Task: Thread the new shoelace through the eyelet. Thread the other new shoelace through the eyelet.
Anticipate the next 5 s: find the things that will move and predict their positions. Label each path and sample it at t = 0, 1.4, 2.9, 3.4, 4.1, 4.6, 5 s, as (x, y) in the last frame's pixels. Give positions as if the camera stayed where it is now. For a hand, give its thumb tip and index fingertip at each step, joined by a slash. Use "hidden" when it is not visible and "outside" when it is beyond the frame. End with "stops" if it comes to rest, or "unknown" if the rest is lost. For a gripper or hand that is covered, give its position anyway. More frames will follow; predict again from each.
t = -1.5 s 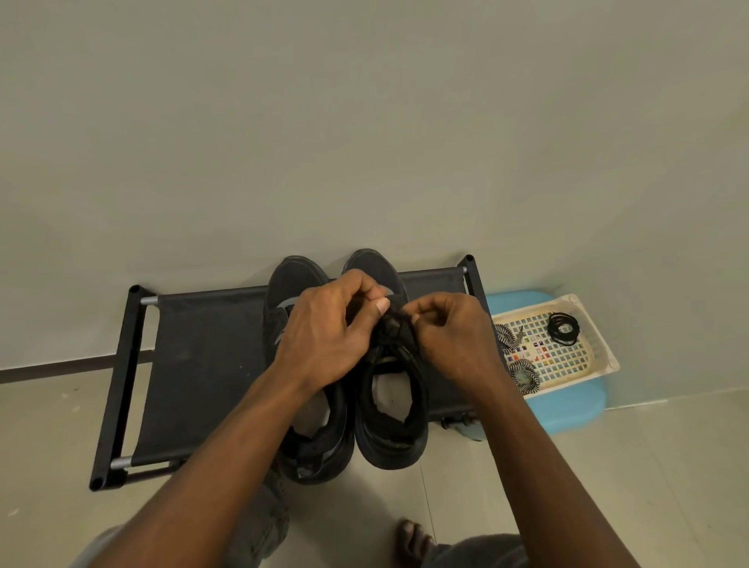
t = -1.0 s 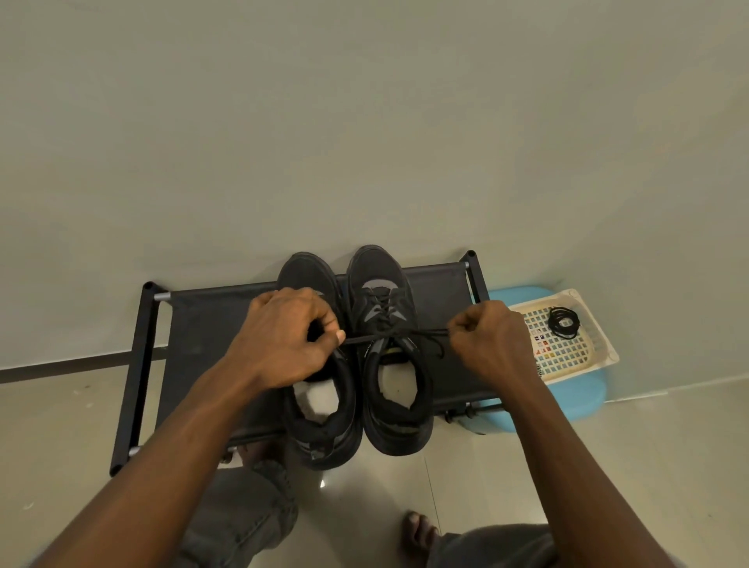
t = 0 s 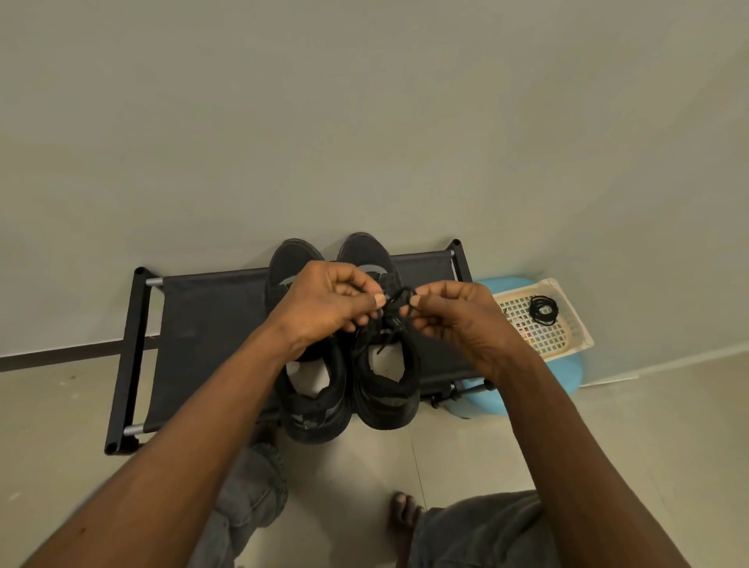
black shoelace: (543, 309) (538, 304) (309, 284) (289, 282) (286, 268) (285, 287) (276, 277)
left hand: (381, 299)/(376, 297) (425, 314)/(406, 281) (288, 291)/(297, 300) (246, 290)/(255, 292) (199, 254)/(209, 257) (191, 243)/(209, 243) (269, 273)/(268, 232)
right hand: (412, 301)/(410, 300) (525, 316)/(538, 314) (332, 284)/(324, 302) (328, 264)/(324, 276) (385, 225)/(375, 236) (375, 225)/(366, 238) (277, 271)/(280, 265)

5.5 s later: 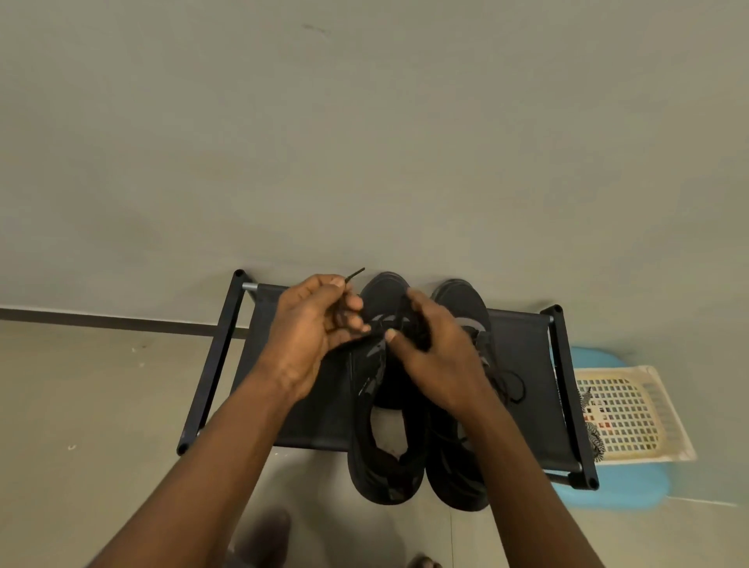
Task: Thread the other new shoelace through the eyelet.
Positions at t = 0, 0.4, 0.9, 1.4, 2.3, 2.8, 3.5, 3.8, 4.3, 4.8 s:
black shoelace: (365, 322) (360, 340) (371, 334) (381, 329) (377, 329) (378, 328) stops
left hand: (343, 285)/(354, 290) (346, 301)/(350, 313) (363, 326)/(367, 330) (369, 320)/(374, 321) (366, 327)/(371, 327) (366, 325)/(374, 311) (373, 330)/(374, 334) (373, 326)/(379, 321) (380, 324)/(374, 328) (377, 333)/(376, 328)
right hand: (389, 332)/(409, 291) (384, 349)/(377, 348) (390, 336)/(388, 306) (397, 332)/(396, 328) (388, 328)/(387, 321) (391, 330)/(396, 314) (394, 326)/(393, 317) (390, 327)/(391, 319) (386, 327)/(388, 321) (401, 326)/(403, 322)

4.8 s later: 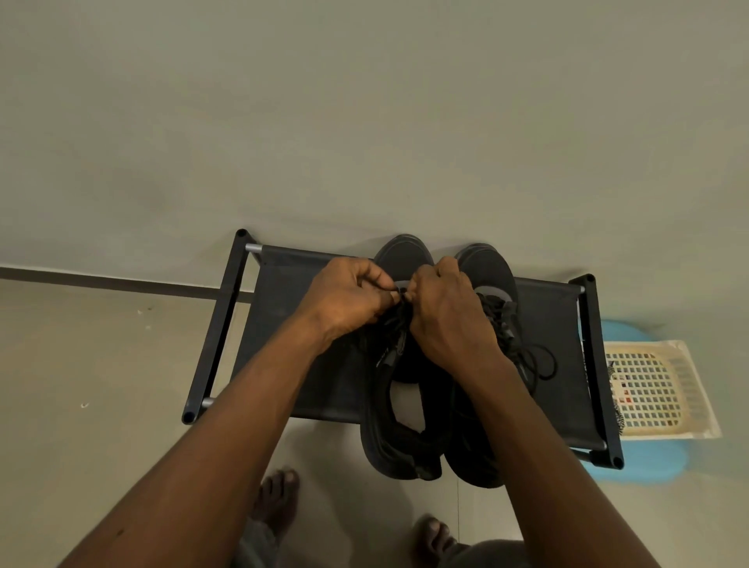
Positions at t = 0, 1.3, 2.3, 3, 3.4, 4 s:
black shoelace: (399, 293) (414, 285) (429, 298) (428, 296) stops
left hand: (392, 300)/(391, 294) (404, 274)/(412, 273) (417, 290)/(418, 293) (416, 298)/(427, 277) (417, 304)/(427, 286) (418, 297)/(429, 280)
right hand: (419, 293)/(421, 288) (420, 289)/(433, 314) (430, 302)/(434, 297) (435, 303)/(437, 295) (436, 306)/(434, 289) (437, 287)/(437, 297)

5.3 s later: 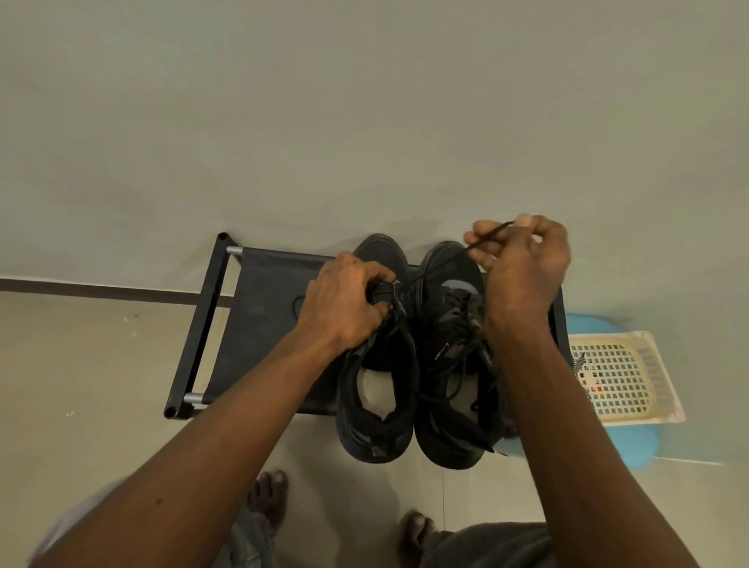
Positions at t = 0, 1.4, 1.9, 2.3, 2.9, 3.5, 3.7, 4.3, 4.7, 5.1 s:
black shoelace: (435, 265) (414, 279) (412, 269) (338, 262) (307, 297) (312, 283) (328, 249) (409, 259) (360, 283) (407, 266)
left hand: (389, 305)/(394, 273) (400, 336)/(370, 269) (388, 265)/(397, 261) (272, 202)/(292, 200) (138, 127)/(169, 134) (193, 120)/(189, 110) (170, 125)/(195, 123) (24, 195)/(57, 184) (267, 196)/(282, 184) (392, 266)/(399, 258)
right hand: (530, 219)/(519, 221) (459, 250)/(448, 267) (440, 268)/(432, 289) (462, 254)/(449, 279) (460, 252)/(447, 266) (335, 300)/(331, 295) (383, 248)/(376, 258) (543, 235)/(529, 221) (481, 263)/(461, 211) (416, 270)/(416, 247)

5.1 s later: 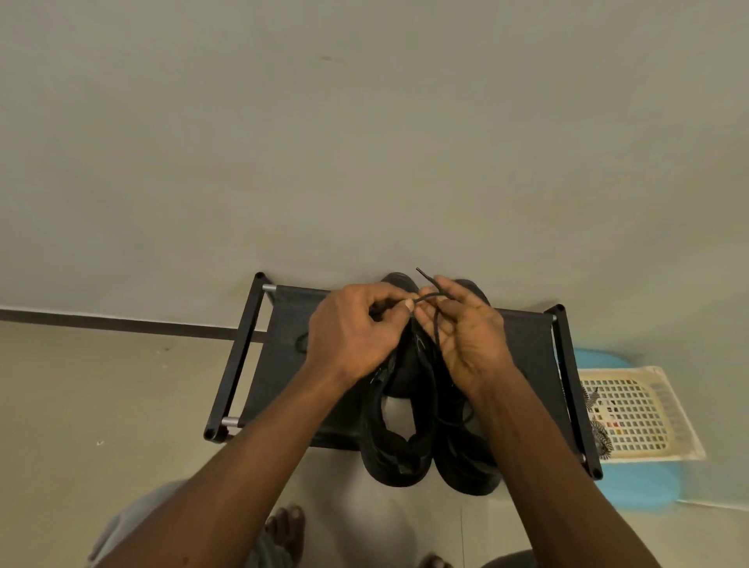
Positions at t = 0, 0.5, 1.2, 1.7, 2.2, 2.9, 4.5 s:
black shoelace: (424, 297) (421, 304) (417, 311) (412, 315) (409, 311) (486, 336) hidden
left hand: (411, 298)/(417, 291) (420, 308)/(417, 307) (414, 301)/(414, 304) (408, 310)/(403, 306) (421, 325)/(361, 285) (482, 433)/(434, 348) (441, 393)/(368, 347)
right hand: (431, 302)/(430, 282) (418, 292)/(418, 289) (414, 290)/(407, 293) (411, 290)/(399, 295) (435, 259)/(423, 266) (514, 210)/(500, 217) unknown

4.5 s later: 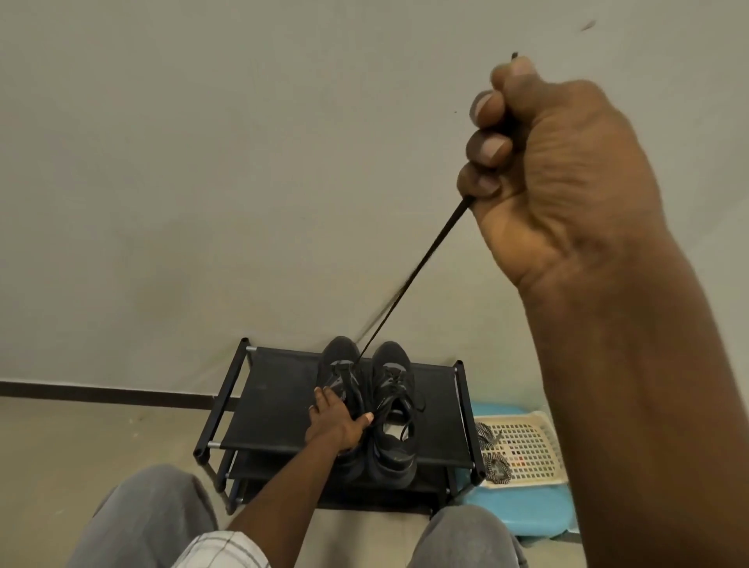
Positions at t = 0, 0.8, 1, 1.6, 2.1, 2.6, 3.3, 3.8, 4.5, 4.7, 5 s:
black shoelace: hidden hidden hidden (424, 298) (382, 375) (334, 353) (340, 354) (325, 355) (348, 360) (345, 367) (349, 373)

